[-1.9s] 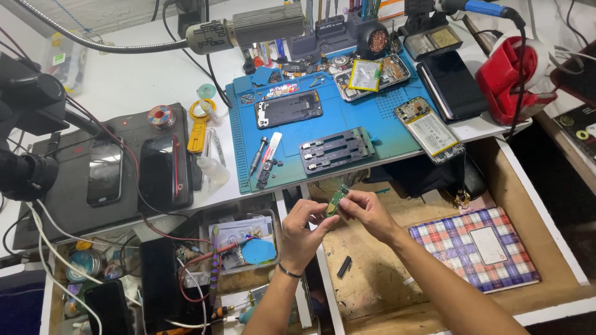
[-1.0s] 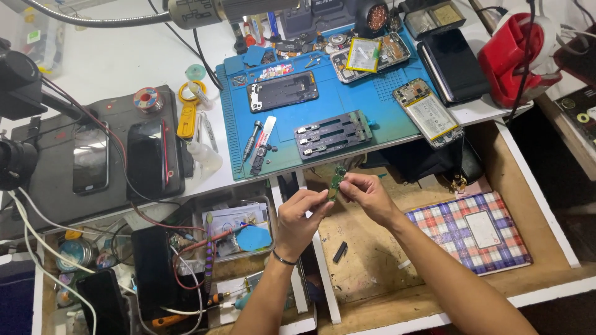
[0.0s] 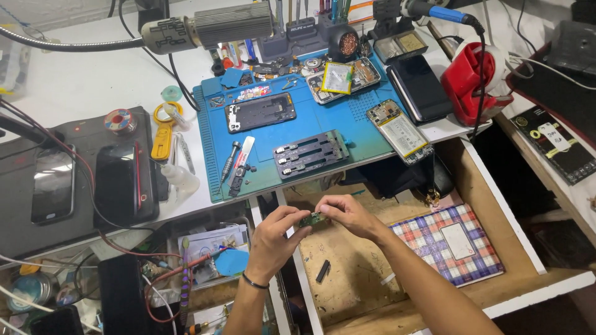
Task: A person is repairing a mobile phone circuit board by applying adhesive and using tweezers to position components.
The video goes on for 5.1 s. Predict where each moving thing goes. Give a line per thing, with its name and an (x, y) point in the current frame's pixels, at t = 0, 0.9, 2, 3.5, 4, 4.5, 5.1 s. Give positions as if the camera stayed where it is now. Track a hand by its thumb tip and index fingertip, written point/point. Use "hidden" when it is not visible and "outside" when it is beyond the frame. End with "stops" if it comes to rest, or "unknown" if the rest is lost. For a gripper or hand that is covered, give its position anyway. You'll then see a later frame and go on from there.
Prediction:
small green circuit board: (313, 220) (312, 217) (309, 212) hidden (312, 166) (317, 157) (319, 156)
right hand: (319, 207)/(318, 219) (321, 204)/(322, 218) (319, 207)/(311, 213) (376, 166)/(360, 169) (363, 157)/(353, 150) (351, 142)/(345, 131) (348, 142)/(345, 128)

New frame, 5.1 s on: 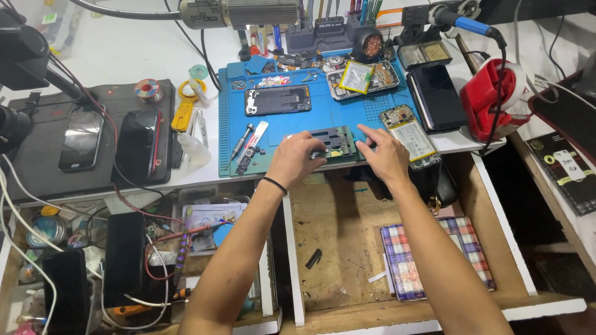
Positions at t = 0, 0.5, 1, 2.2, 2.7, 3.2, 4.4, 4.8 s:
left hand: (321, 161)/(323, 149) (298, 142)/(301, 132) (317, 160)/(317, 147) (321, 162)/(320, 154) stops

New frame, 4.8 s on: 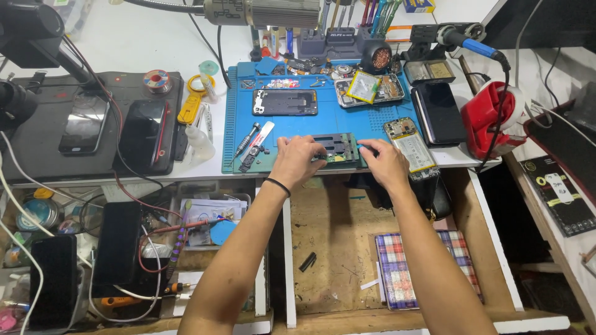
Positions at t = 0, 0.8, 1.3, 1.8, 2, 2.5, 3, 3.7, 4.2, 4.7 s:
left hand: (322, 164)/(323, 156) (323, 164)/(325, 156) (323, 163)/(324, 156) (324, 160)/(325, 150) (300, 139)/(303, 133) (303, 150)/(306, 145) (304, 194)/(310, 190) (314, 221)/(319, 220) stops

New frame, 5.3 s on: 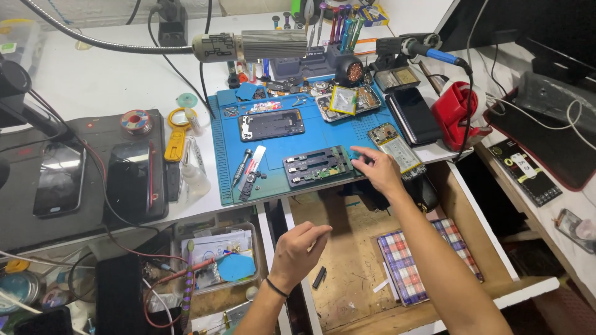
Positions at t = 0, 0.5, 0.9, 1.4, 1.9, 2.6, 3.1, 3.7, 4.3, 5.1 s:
left hand: (327, 234)/(329, 230) (323, 233)/(327, 229) (324, 233)/(327, 230) (325, 233)/(328, 230) (323, 232)/(326, 229) (320, 231)/(324, 227) (299, 221)/(305, 209) (361, 290)/(361, 249) (366, 278)/(357, 252) (106, 274)/(97, 281)
right hand: (355, 162)/(352, 149) (353, 160)/(350, 154) (354, 161)/(351, 145) (355, 160)/(351, 148) (345, 187)/(335, 168) (345, 188)/(331, 171) (313, 208)/(315, 233) (339, 201)/(307, 200) (333, 211)/(303, 214) (289, 259)/(270, 248)

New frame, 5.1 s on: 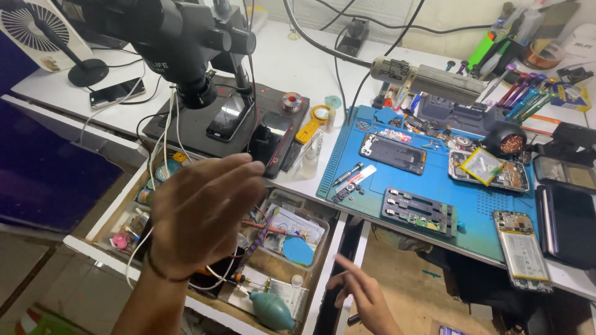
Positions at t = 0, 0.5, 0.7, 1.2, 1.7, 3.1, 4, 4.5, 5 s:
small bottle with yellowish cap: (331, 118) (331, 118) (331, 118) (331, 118) (331, 118) (331, 118) (331, 118) (331, 111) (345, 106)
left hand: (253, 188)/(258, 187) (212, 221)/(228, 213) (199, 242)/(215, 230) (200, 243)/(219, 233) (200, 242)/(218, 233) outside (413, 301)/(419, 298) (336, 115)/(336, 115) (366, 119)/(351, 97)
right hand: (347, 275)/(335, 255) (334, 276)/(315, 281) (341, 281)/(325, 258) (341, 271)/(340, 276) (346, 267)/(347, 292) (336, 278)/(329, 261) (327, 298)/(335, 271) (328, 276)/(322, 264) (328, 275)/(324, 262)

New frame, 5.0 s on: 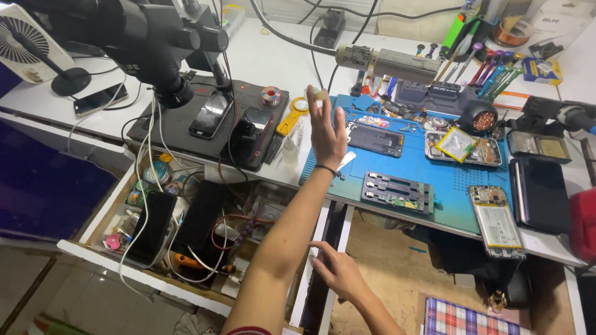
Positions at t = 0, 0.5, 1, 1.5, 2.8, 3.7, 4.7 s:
small bottle with yellowish cap: (321, 97) (352, 234) (335, 248) (337, 246) (349, 261) (360, 252) (358, 251)
metal tweezers: hidden hidden (276, 163) (277, 160) (348, 253) (354, 253) (353, 253)
black plastic phone part: (327, 180) (327, 180) (327, 180) (327, 180) hidden (340, 167) (338, 141)
left hand: (339, 108)/(324, 88) (334, 245)/(346, 244) (276, 172)/(271, 169) (275, 167)/(272, 171) (333, 181)/(329, 166) (324, 185)/(321, 180) (335, 148)/(334, 148)
right hand: (313, 259)/(309, 248) (330, 247)/(331, 227) (326, 247)/(319, 254) (327, 245)/(320, 256) (336, 254)/(335, 262) (351, 244)/(351, 259) (350, 243)/(351, 259)

